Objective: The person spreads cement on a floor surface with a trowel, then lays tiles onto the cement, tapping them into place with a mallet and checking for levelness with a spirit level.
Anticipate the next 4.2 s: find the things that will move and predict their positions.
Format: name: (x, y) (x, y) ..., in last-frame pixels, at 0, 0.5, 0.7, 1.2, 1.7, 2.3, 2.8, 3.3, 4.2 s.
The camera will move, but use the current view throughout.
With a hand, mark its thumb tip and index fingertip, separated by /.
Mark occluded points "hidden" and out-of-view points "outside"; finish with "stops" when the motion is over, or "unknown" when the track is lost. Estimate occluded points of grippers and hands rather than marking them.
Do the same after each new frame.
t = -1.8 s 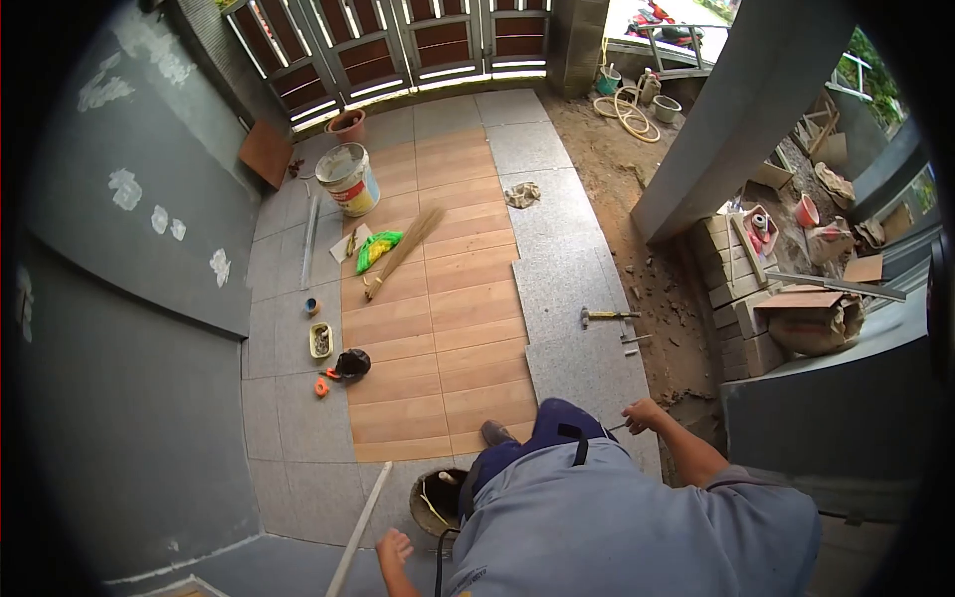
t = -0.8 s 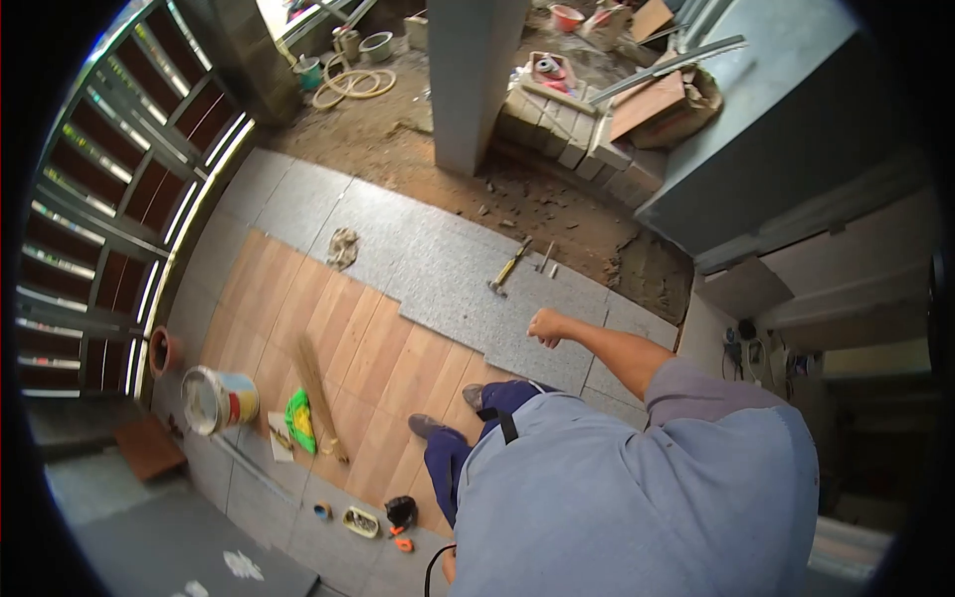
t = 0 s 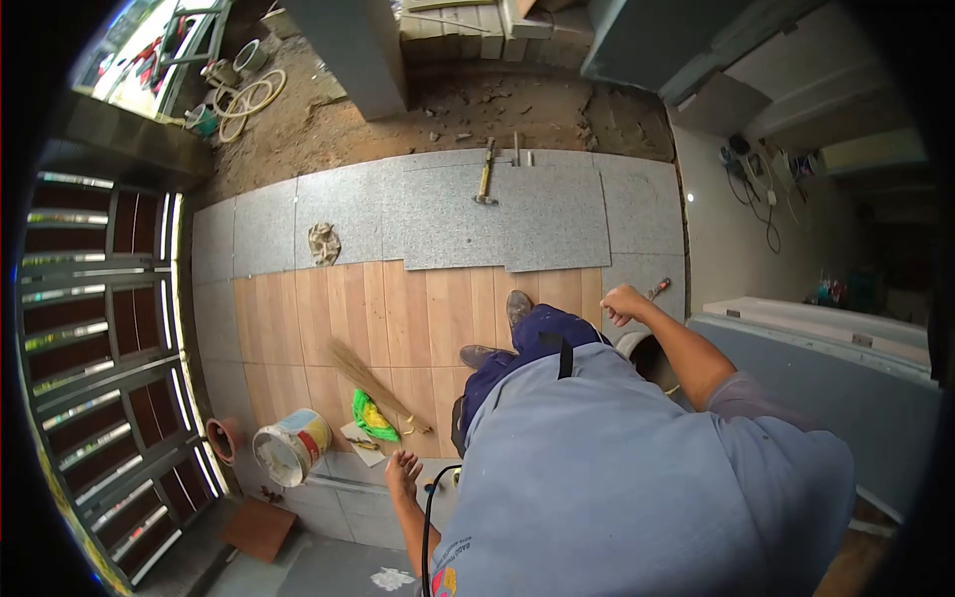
left hand: (394, 451)/(403, 451) (412, 392)/(419, 397) (389, 346)/(394, 351) (366, 263)/(369, 272) (391, 256)/(391, 265) (449, 209)/(446, 220) (459, 217)/(458, 226) (478, 217)/(474, 221) (487, 185)/(479, 183)
right hand: (602, 303)/(605, 310) (633, 321)/(632, 329) (626, 336)/(623, 342) (599, 375)/(595, 382) (587, 388)/(583, 396) (620, 350)/(613, 357) (619, 348)/(614, 355) (599, 269)/(600, 276) (602, 223)/(605, 230)

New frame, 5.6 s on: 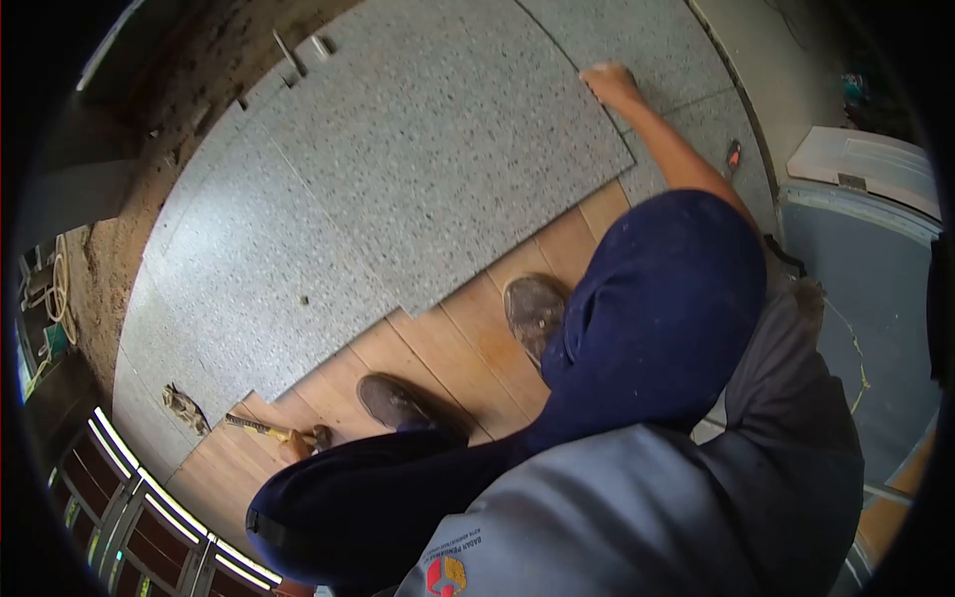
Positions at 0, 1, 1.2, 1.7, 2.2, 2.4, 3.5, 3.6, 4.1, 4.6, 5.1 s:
gray speckled floor tile: (448, 142) (448, 142) (440, 120) (423, 142) (326, 199) (279, 229) (280, 242) (276, 244) (251, 261) stops
left hand: (294, 427)/(300, 440) (329, 201)/(331, 209) (325, 197)/(327, 197) (304, 199)/(305, 204) (218, 268)/(224, 267) (194, 300)/(202, 297) (190, 303)/(198, 309) (190, 304)/(201, 317) (299, 525)/(298, 519) outside outside
right hand: (586, 75)/(598, 86) (572, 69)/(584, 80) (572, 62)/(584, 74) (551, 71)/(571, 87) (435, 126)/(460, 137) (366, 158)/(390, 163) (359, 154)/(370, 148) (400, 134)/(399, 110) (709, 257)/(710, 253) (740, 594)/(746, 585) outside

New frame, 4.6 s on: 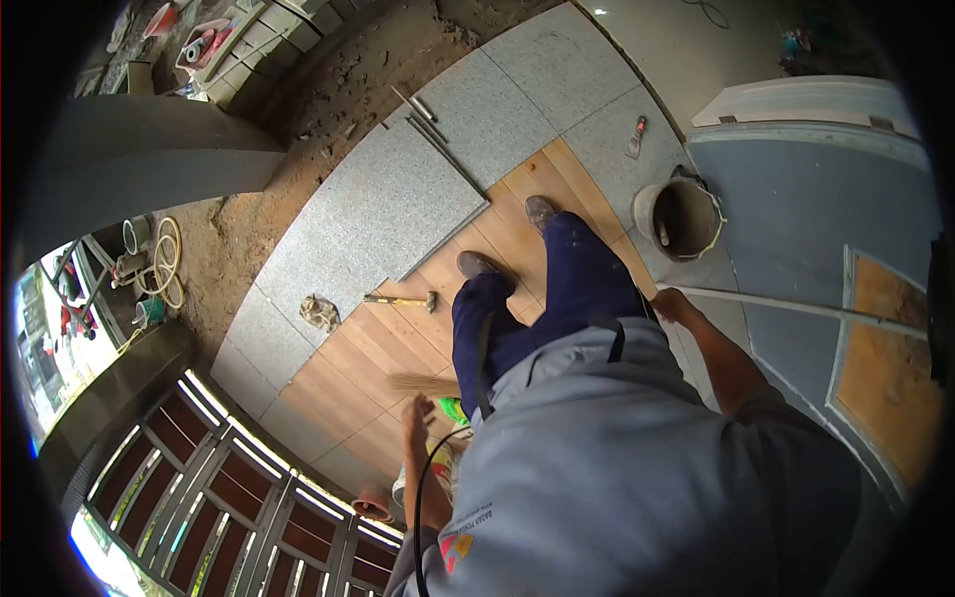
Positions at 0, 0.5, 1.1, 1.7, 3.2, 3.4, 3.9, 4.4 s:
left hand: (418, 393)/(426, 396) (400, 368)/(407, 369) (468, 330)/(473, 339) (452, 291)/(457, 298) outside unknown
right hand: (651, 308)/(658, 311) (654, 295)/(661, 299) (694, 212)/(691, 218) (693, 224)/(690, 232) (618, 91)/(617, 102) (594, 32)/(596, 43) outside outside

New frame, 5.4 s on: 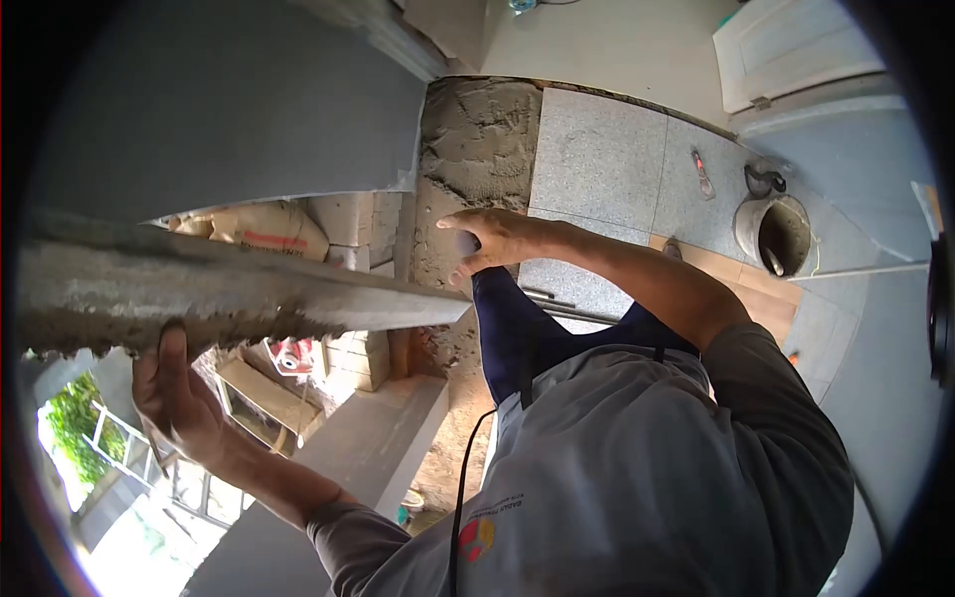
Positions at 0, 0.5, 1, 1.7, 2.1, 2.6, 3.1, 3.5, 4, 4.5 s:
long metal screed bar: (254, 291) (419, 98) (585, 104) (596, 106) (584, 111) (562, 103) (550, 125) (541, 139) stops
left hand: (166, 346)/(168, 337) (201, 163)/(211, 142) (442, 117)/(453, 103) (524, 119)/(527, 99) (516, 124)/(519, 113) (503, 101)/(509, 93) (494, 113)/(502, 104) (487, 121)/(497, 113) stops
right hand: (459, 279)/(443, 226) (557, 181)/(551, 149) (688, 152)/(693, 131) (660, 131)/(663, 119) (649, 135)/(650, 122) (626, 131)/(630, 120) (597, 171)/(603, 161) (579, 192)/(585, 182) stops

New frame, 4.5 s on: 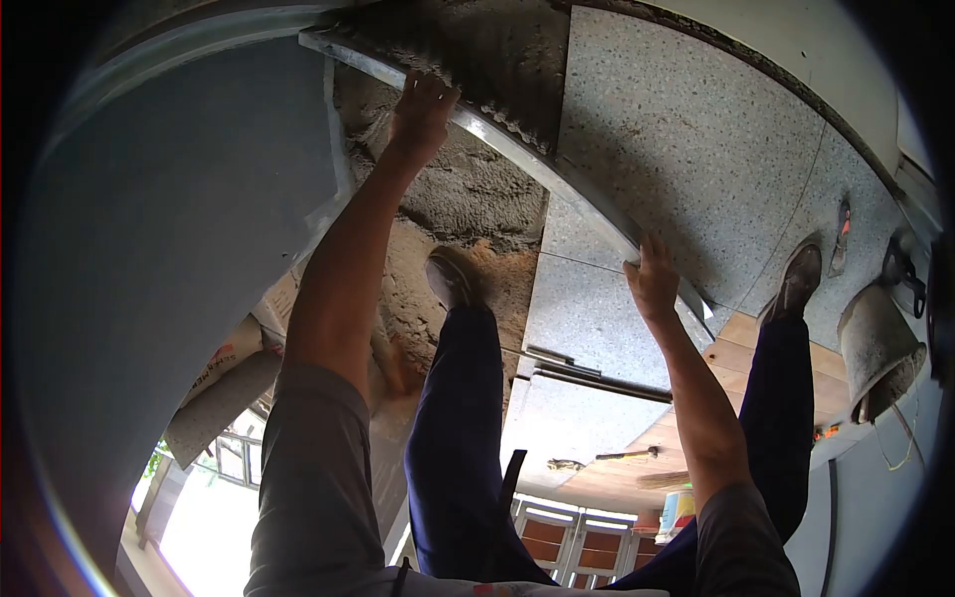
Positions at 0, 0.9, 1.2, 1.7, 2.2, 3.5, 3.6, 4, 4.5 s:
long metal screed bar: (542, 169) (537, 170) (541, 174) (543, 178) (569, 202) (558, 206) (557, 207) (554, 215) (564, 213)
left hand: (433, 112)/(456, 93) (439, 109)/(454, 91) (453, 118)/(469, 100) (452, 152)/(466, 113) (462, 126)/(481, 107) (466, 144)/(482, 126) (465, 144)/(481, 127) (464, 156)/(480, 140) (467, 148)/(483, 130)
right hand: (629, 266)/(644, 235) (622, 269)/(638, 240) (618, 271)/(635, 243) (619, 269)/(633, 243) (622, 269)/(637, 251) (616, 279)/(630, 262) (616, 281)/(629, 262) (612, 288)/(625, 267) (617, 281)/(631, 261)

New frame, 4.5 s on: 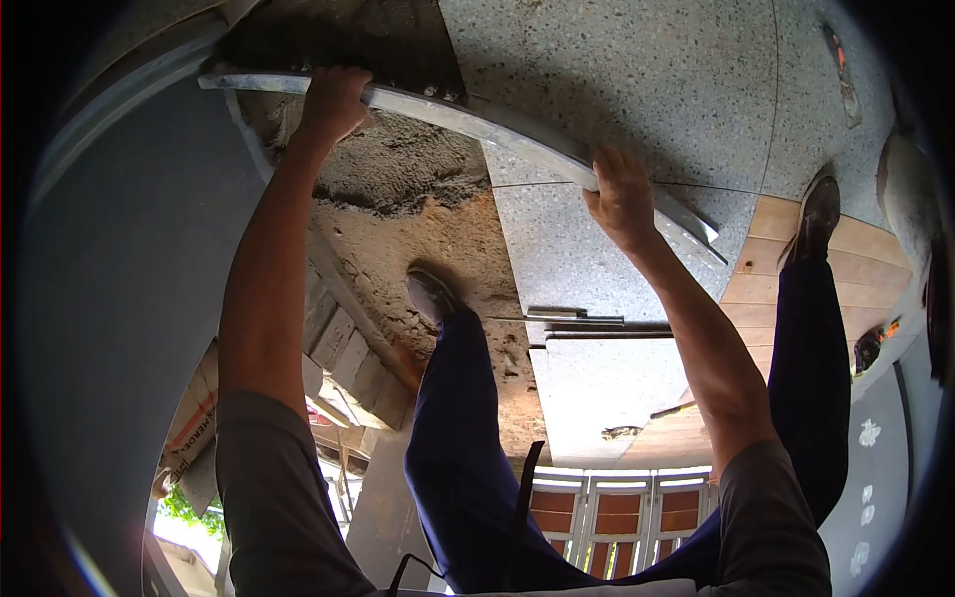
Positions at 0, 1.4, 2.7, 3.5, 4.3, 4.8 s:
long metal screed bar: (486, 125) (483, 171) (493, 212) (495, 217) (499, 223) (505, 224)
left hand: (358, 101)/(368, 77) (377, 141)/(388, 122) (397, 183)/(406, 168) (396, 190)/(404, 175) (395, 192)/(406, 174) (392, 189)/(403, 167)
right hand: (588, 188)/(594, 154) (592, 237)/(596, 204) (595, 271)/(597, 239) stops

